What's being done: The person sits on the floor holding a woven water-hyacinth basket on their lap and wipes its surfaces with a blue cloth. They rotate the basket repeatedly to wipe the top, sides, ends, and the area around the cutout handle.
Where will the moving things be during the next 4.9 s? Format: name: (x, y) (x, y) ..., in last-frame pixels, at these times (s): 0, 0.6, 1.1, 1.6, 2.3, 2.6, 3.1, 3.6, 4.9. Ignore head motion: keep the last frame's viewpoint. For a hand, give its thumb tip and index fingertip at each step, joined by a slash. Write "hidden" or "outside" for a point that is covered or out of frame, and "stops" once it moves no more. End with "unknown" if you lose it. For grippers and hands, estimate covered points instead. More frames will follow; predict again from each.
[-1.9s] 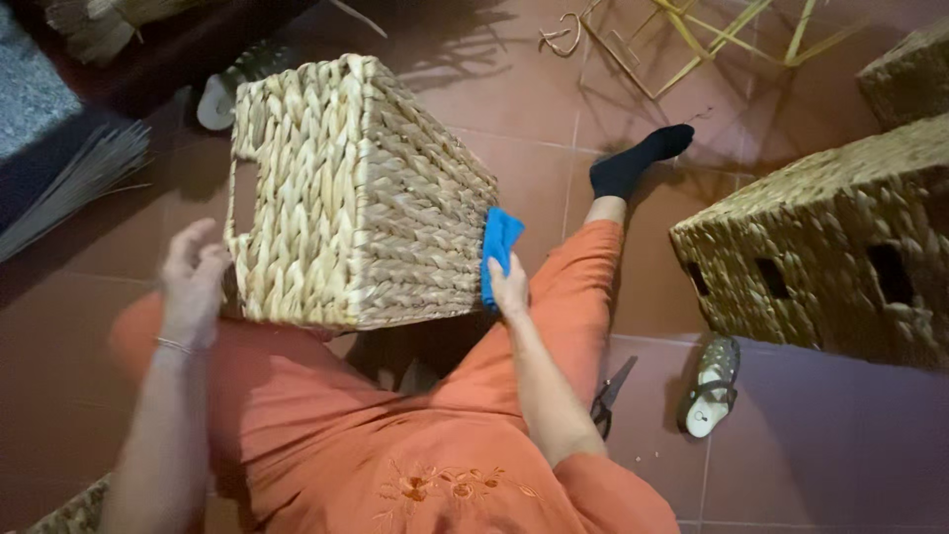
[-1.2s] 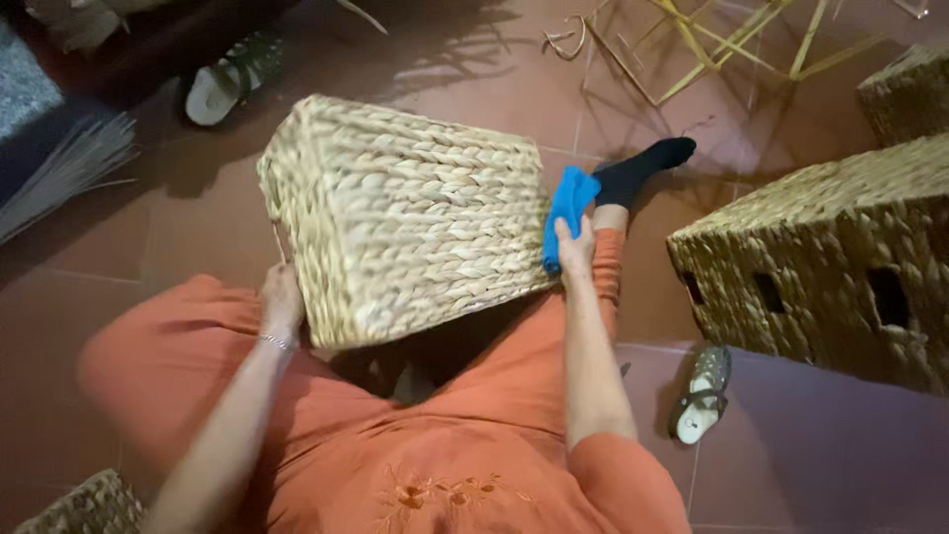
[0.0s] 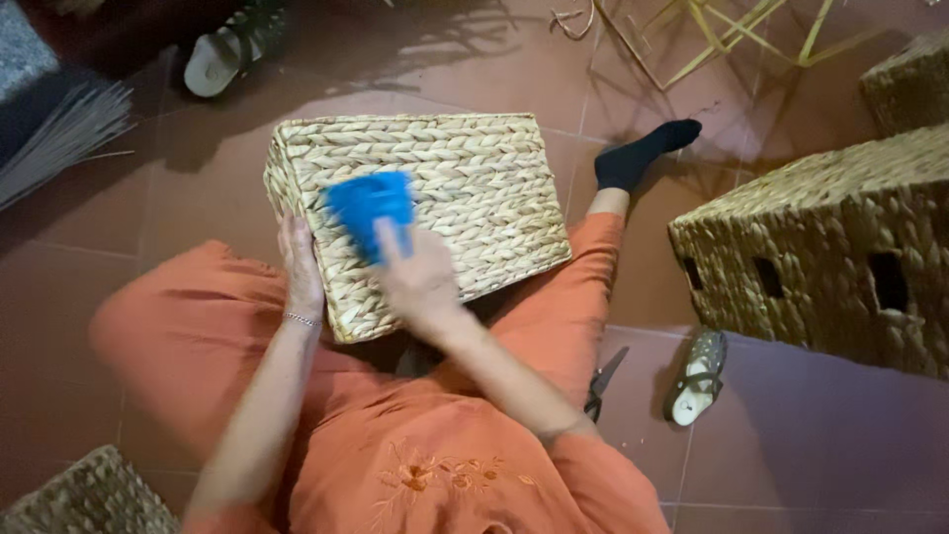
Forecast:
woven water-hyacinth basket: (415, 217) (419, 220) (417, 220) (418, 220) (419, 227) (422, 236) (422, 234) (418, 229) (417, 216)
blue cloth: (371, 212) (529, 192) (523, 183) (361, 242) (360, 169) (477, 126) (383, 213) (571, 214) (506, 197)
left hand: (299, 227)/(291, 213) (305, 227)/(296, 214) (364, 267)/(304, 226) (328, 257)/(298, 220) (354, 270)/(300, 227) (364, 277)/(308, 233) (334, 268)/(305, 235) (357, 260)/(311, 221) (329, 256)/(300, 225)
right hand: (383, 269)/(389, 224) (510, 225)/(533, 195) (517, 217)/(531, 189) (385, 290)/(381, 251) (382, 219)/(378, 179) (475, 160)/(488, 120) (397, 249)/(410, 223) (553, 229)/(580, 207) (516, 217)/(535, 220)

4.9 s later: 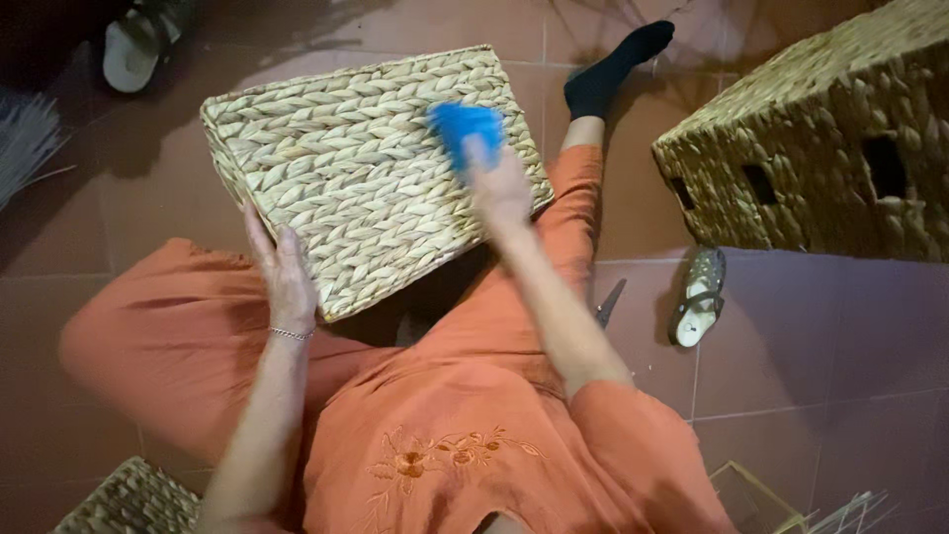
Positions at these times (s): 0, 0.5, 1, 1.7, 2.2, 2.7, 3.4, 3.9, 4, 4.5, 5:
woven water-hyacinth basket: (374, 172) (373, 175) (364, 181) (365, 176) (370, 172) (371, 180) (366, 174) (372, 176) (372, 179) (369, 184) (364, 191)
blue cloth: (467, 136) (265, 205) (523, 109) (540, 159) (286, 213) (516, 155) (538, 154) (347, 164) (433, 117) (362, 209) (510, 120)
left hand: (286, 228)/(249, 201) (266, 244)/(255, 214) (274, 242)/(253, 212) (277, 230)/(248, 205) (250, 239)/(266, 209) (267, 239)/(255, 213) (267, 235)/(254, 210) (263, 241)/(249, 214) (262, 241)/(251, 217) (262, 251)/(251, 224) (210, 210)/(211, 204)
right hand: (480, 156)/(503, 157) (308, 255)/(292, 215) (508, 125)/(529, 91) (523, 176)/(544, 145) (330, 256)/(304, 221) (498, 188)/(519, 156) (522, 177)/(548, 147) (367, 203)/(352, 170) (440, 148)/(443, 108) (392, 264)/(379, 224) (501, 130)/(524, 94)

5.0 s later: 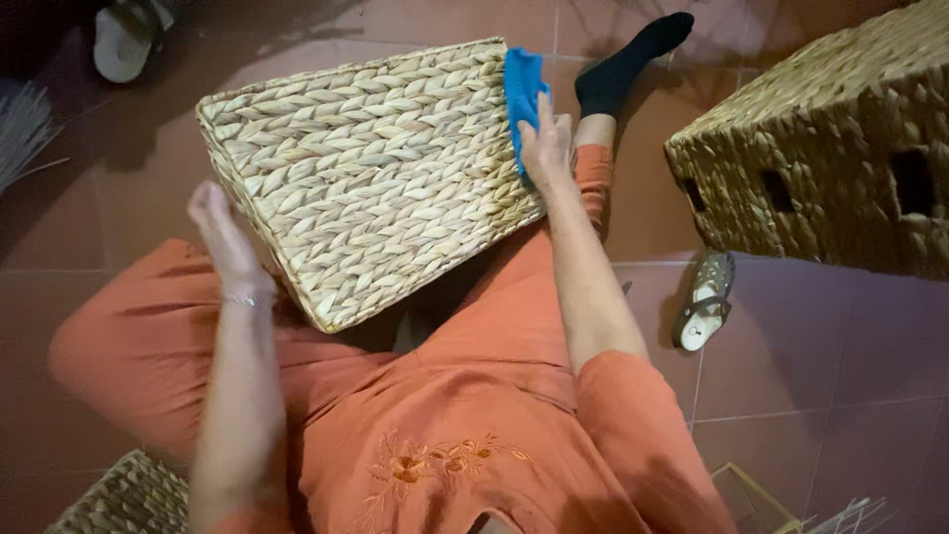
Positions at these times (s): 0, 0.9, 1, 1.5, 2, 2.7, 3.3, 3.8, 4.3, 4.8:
woven water-hyacinth basket: (371, 175) (384, 113) (396, 120) (428, 144) (443, 146) (459, 144) stops
blue cloth: (523, 104) (573, 135) (570, 149) (533, 82) (580, 55) (554, 69) (407, 154) (487, 113) (627, 94) (359, 185)
left hand: (213, 193)/(214, 186) (187, 176)/(196, 127) (267, 181)/(212, 142) (315, 226)/(276, 193) (356, 233)/(309, 196) (394, 254)/(328, 203) (416, 277)/(328, 213) (414, 279)/(322, 212) (416, 287)/(325, 214) (406, 289)/(323, 223)
right hand: (515, 115)/(540, 76) (582, 128)/(571, 113) (576, 141)/(570, 130) (501, 126)/(532, 83) (561, 102)/(585, 60) (556, 118)/(567, 78) (447, 198)/(428, 169) (484, 165)/(495, 127) (602, 127)/(633, 91) (406, 225)/(377, 200)

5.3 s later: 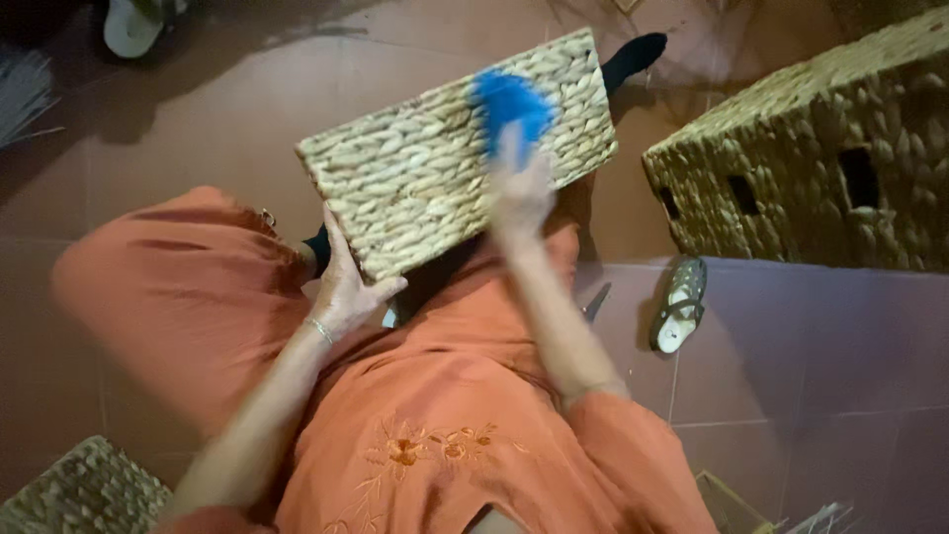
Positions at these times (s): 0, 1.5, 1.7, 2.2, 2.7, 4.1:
blue cloth: (510, 113) (548, 105) (355, 201) (611, 83) (613, 85) (388, 234)
left hand: (403, 284)/(317, 209) (399, 277)/(312, 199) (393, 276)/(333, 211) (402, 281)/(316, 204) (377, 271)/(305, 212) (354, 177)/(372, 175)
right hand: (506, 159)/(520, 123) (533, 147)/(557, 109) (396, 240)/(377, 209) (602, 110)/(634, 72) (594, 104)/(612, 77) (417, 302)/(408, 235)

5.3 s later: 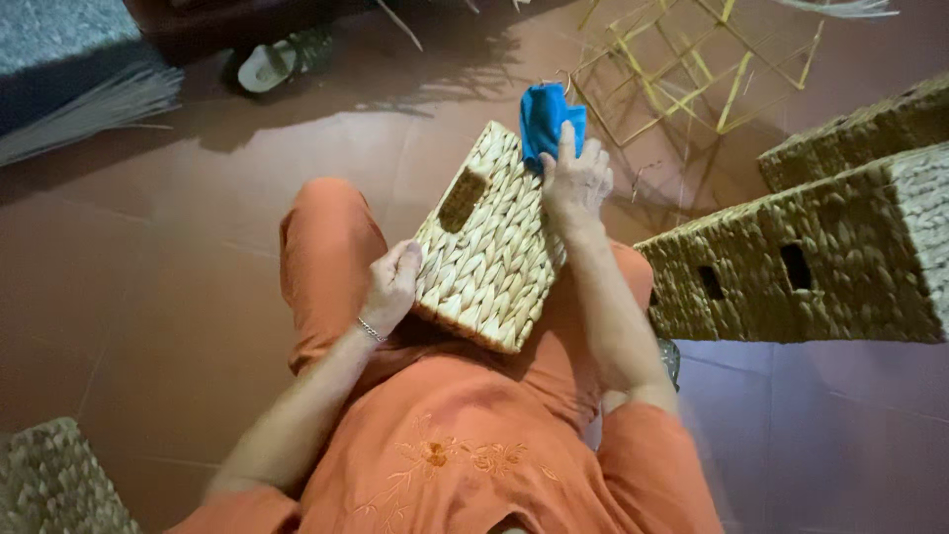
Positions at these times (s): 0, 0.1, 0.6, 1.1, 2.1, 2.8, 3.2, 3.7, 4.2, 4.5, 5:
woven water-hyacinth basket: (492, 245) (487, 247) (495, 250) (493, 247) (486, 264) (481, 270) (481, 267) (472, 268) stops
blue cloth: (550, 125) (543, 136) (508, 204) (442, 304) (481, 240) (497, 219) (441, 287) (531, 166) (476, 239) (511, 187) (517, 191)
left hand: (413, 248)/(422, 257) (412, 247)/(420, 258) (413, 258)/(417, 259) (403, 273)/(414, 277) (397, 285)/(403, 297) (392, 288)/(395, 311) (383, 287)/(392, 306) (381, 281)/(392, 301) (382, 286)/(392, 307) (379, 284)/(394, 298) (384, 283)/(394, 297)
right hand: (540, 157)/(565, 118) (528, 174)/(552, 134) (520, 241)/(523, 202) (467, 343)/(461, 304) (507, 278)/(503, 238) (511, 257)/(513, 217) (469, 331)/(460, 291) (522, 213)/(540, 168) (507, 267)/(496, 237) (504, 233)/(523, 190) (520, 233)/(532, 191)

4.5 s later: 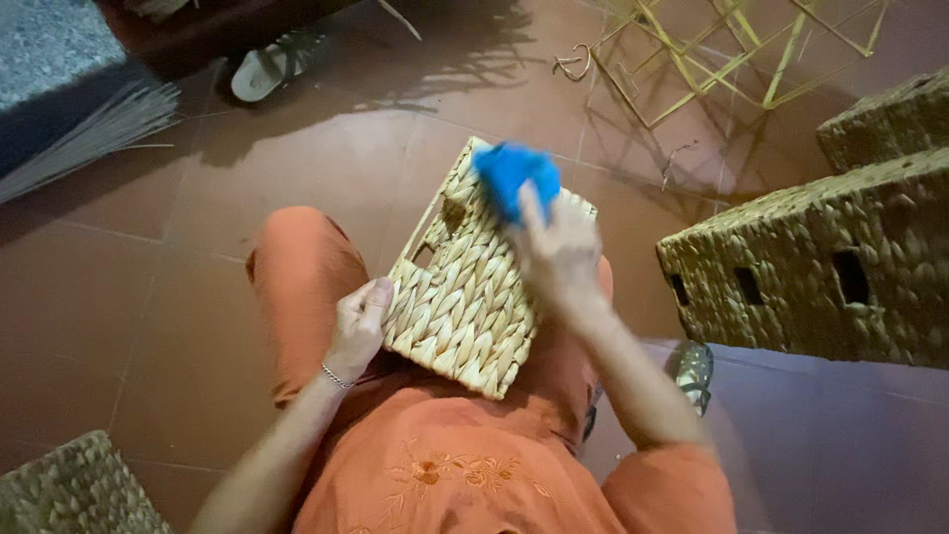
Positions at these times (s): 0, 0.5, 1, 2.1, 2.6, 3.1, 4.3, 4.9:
woven water-hyacinth basket: (482, 270) (480, 268) (490, 261) (480, 262) (479, 272) (473, 214) (456, 232) (462, 235)
blue cloth: (516, 179) (526, 181) (433, 329) (579, 140) (605, 176) (588, 198) (439, 209) (382, 265)
left hand: (385, 285)/(402, 297) (390, 283)/(402, 295) (388, 284)/(394, 304) (389, 277)/(401, 294) (444, 206)/(444, 210) (411, 176)/(410, 194) (341, 226)/(344, 251) (340, 231)/(343, 257)
right hand: (512, 229)/(529, 184) (531, 227)/(541, 181) (461, 383)/(449, 340) (570, 182)/(594, 148) (610, 194)/(609, 175) (572, 231)/(600, 199) (455, 247)/(451, 218) (403, 309)/(393, 276)

